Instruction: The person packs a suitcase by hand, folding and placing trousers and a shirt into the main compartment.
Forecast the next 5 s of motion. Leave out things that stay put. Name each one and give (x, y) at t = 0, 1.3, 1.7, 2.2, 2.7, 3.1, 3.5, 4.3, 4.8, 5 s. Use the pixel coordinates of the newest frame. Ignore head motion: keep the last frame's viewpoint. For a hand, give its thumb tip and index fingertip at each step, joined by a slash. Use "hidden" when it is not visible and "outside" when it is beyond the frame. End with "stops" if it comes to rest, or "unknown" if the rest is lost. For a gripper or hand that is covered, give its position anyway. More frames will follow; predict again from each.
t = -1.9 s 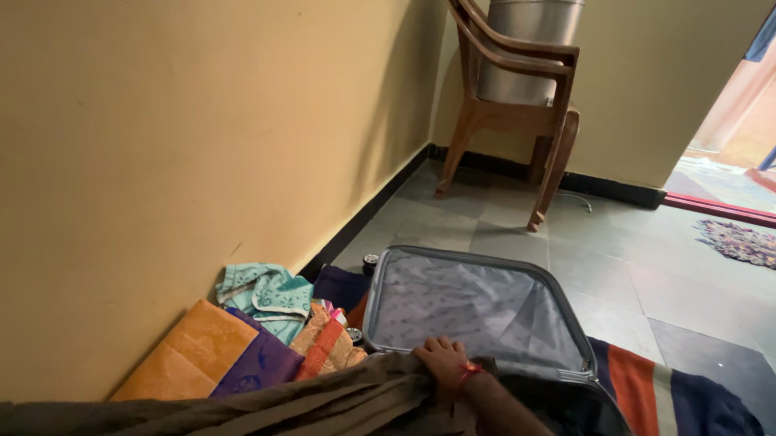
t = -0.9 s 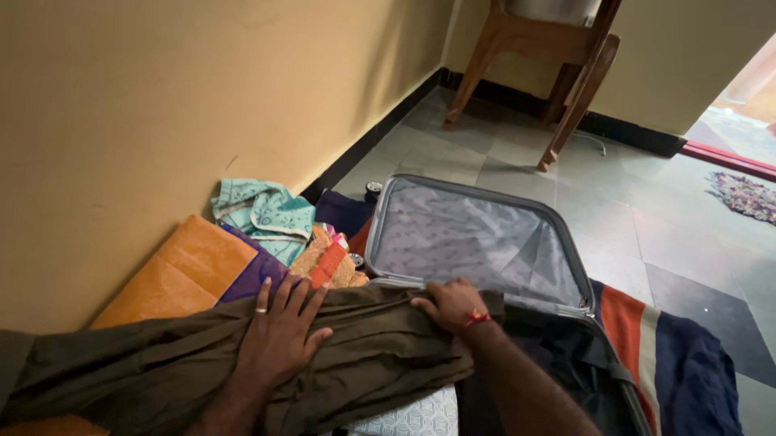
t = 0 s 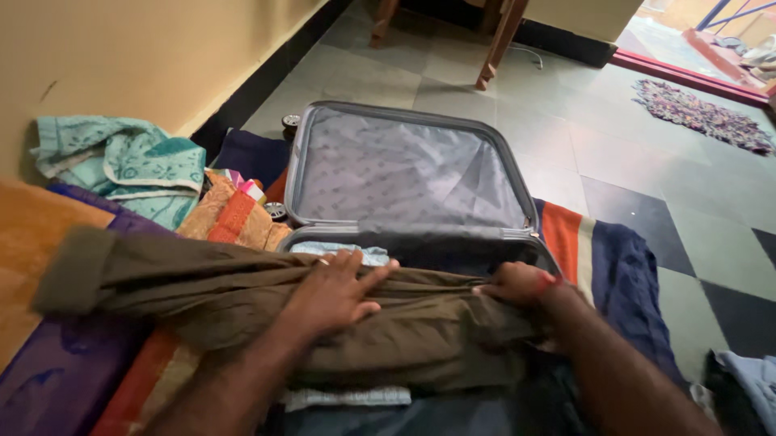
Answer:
olive-brown garment: (309, 315) (321, 322) (346, 316) (369, 314) (316, 316) (324, 317) (325, 320) (340, 324) (366, 322) (368, 319)
left hand: (373, 307)/(387, 260) (383, 339)/(378, 289) (386, 330)/(382, 281) (383, 307)/(379, 266) (392, 324)/(386, 279) (394, 328)/(388, 280) (394, 328)/(385, 281) (395, 328)/(390, 283) (54, 313)/(18, 270) (58, 397)/outside
right hand: (475, 287)/(495, 292) (512, 292)/(516, 286) (510, 291)/(515, 277) (468, 315)/(491, 278) (445, 323)/(453, 285) (407, 344)/(408, 301) (457, 318)/(470, 282) (451, 326)/(458, 288) (431, 333)/(432, 297) (423, 340)/(422, 304)

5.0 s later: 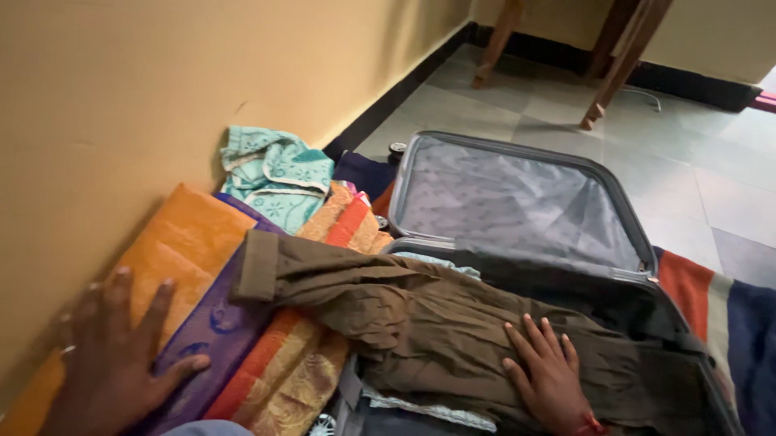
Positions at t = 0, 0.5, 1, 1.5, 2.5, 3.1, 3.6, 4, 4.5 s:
olive-brown garment: (451, 333) (434, 332) (439, 331) (455, 341) (420, 326) (407, 320) (410, 317) (406, 319) (419, 317)
left hand: (205, 350)/(169, 277) (254, 275)/(231, 267) (254, 246)/(224, 207) (373, 334)/(384, 282) (462, 340)/(461, 294) (553, 428)/(562, 351) (534, 413)/(557, 356) (543, 410)/(568, 362) (570, 427)/(569, 371)
right hand: (508, 363)/(509, 326) (497, 361)/(499, 323) (388, 339)/(395, 292) (399, 318)/(406, 279) (594, 340)/(598, 310) (660, 418)/(654, 430) (651, 405)/(644, 406) (653, 381)/(639, 377) (649, 356)/(645, 345)

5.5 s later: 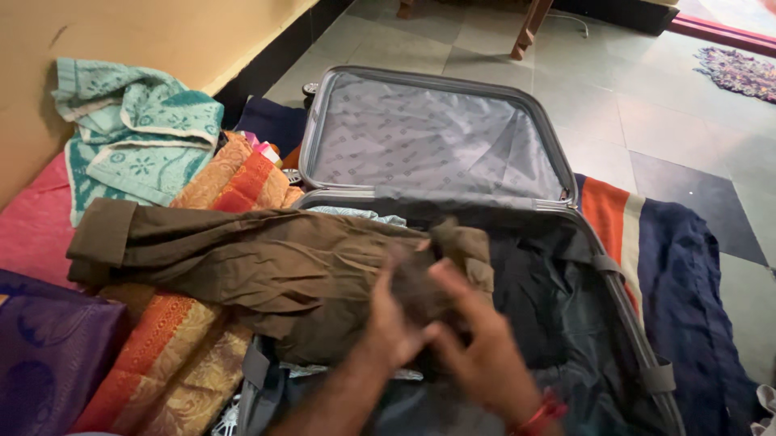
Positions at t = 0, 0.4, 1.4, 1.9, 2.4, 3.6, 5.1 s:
olive-brown garment: (309, 276) (305, 276) (306, 270) (303, 273) (297, 277) (301, 275) (288, 264)
left hand: (384, 255)/(429, 246) (369, 241)/(396, 227) (381, 256)/(395, 242) (402, 271)/(412, 260) (452, 317)/(451, 302) (404, 270)/(410, 267) (466, 233)/(466, 231)
right hand: (451, 319)/(461, 270) (433, 339)/(453, 273) (455, 371)/(450, 332) (636, 315)/(669, 307) (473, 346)/(478, 315) (462, 378)/(447, 351) (440, 347)/(450, 335)

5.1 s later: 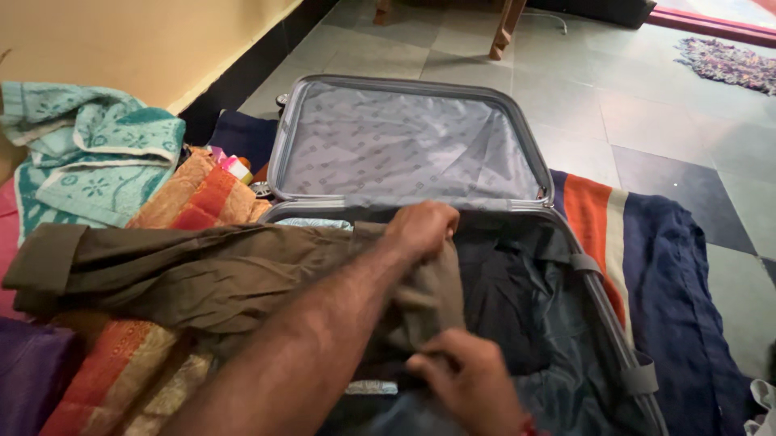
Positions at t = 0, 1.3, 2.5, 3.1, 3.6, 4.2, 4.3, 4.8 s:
olive-brown garment: (261, 285) (275, 297) (337, 310) (357, 314) (440, 315) (437, 324) stops
left hand: (446, 240)/(446, 239) (380, 343)/(399, 306) (418, 350)/(423, 304) (386, 314)/(388, 286) (349, 330)/(353, 289) (399, 385)/(411, 333) (396, 388)/(409, 336) (397, 380)/(410, 330)
right hand: (419, 363)/(428, 350) (417, 358)/(412, 314) (496, 320)/(495, 292) (505, 349)/(500, 287) (596, 344)/(601, 298) (560, 338)/(573, 304) (556, 342)/(563, 299) (555, 343)/(556, 298)

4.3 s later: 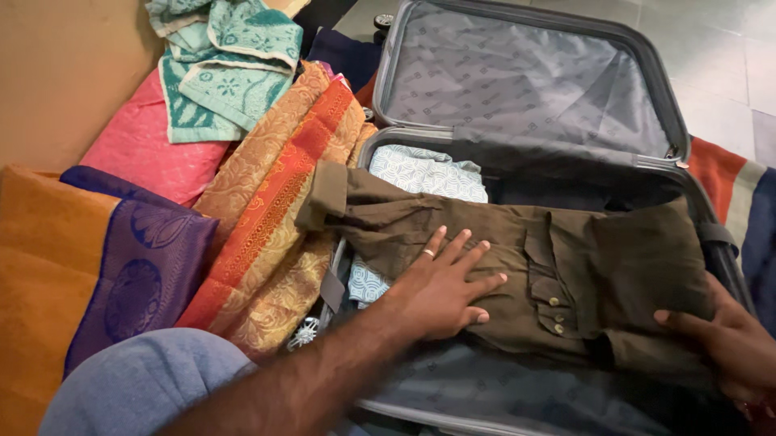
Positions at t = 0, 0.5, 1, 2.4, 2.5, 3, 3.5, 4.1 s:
olive-brown garment: (527, 272) (526, 271) (503, 258) (461, 243) (460, 242) (465, 244) (459, 248) (450, 247)
left hand: (488, 321)/(505, 276) (489, 314)/(505, 271) (519, 238)/(525, 227) (467, 228)/(462, 198) (463, 229)/(459, 200) (466, 231)/(460, 177) (349, 188)/(324, 160) (344, 192)/(330, 157)
right hand: (656, 312)/(669, 271) (657, 312)/(664, 268) (598, 285)/(626, 218) (481, 284)/(502, 228) (478, 284)/(498, 229) (459, 301)/(489, 238) (442, 298)/(465, 226) (502, 269)/(518, 219)

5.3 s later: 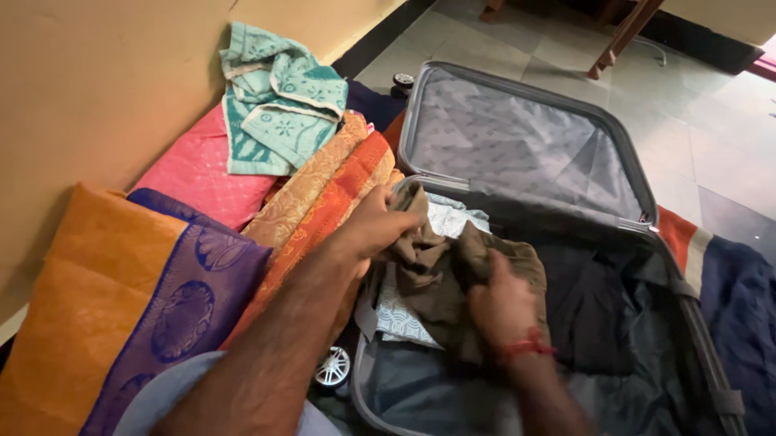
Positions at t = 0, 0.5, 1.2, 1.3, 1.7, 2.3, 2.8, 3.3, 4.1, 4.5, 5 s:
olive-brown garment: (470, 285) (592, 322) (524, 309) (497, 296) (495, 304) (479, 305) (469, 319) (479, 322) (491, 310) (510, 300) (506, 299)
left hand: (417, 219)/(402, 202) (421, 233)/(415, 194) (431, 275)/(447, 247) (432, 269)/(446, 245) (449, 229)/(425, 244) (482, 280)/(487, 244) (459, 286)/(459, 247) (460, 288)/(461, 250) (467, 283)/(456, 242) (472, 282)/(457, 238) (474, 283)/(458, 236)
right hand: (484, 286)/(496, 248) (670, 354)/(669, 332) (584, 289)/(595, 247) (527, 282)/(540, 241) (434, 282)/(452, 241) (443, 332)/(466, 277) (515, 352)/(521, 309) (547, 322)/(559, 308) (553, 345)/(552, 327) (628, 323)/(589, 306) (527, 319)/(524, 318)

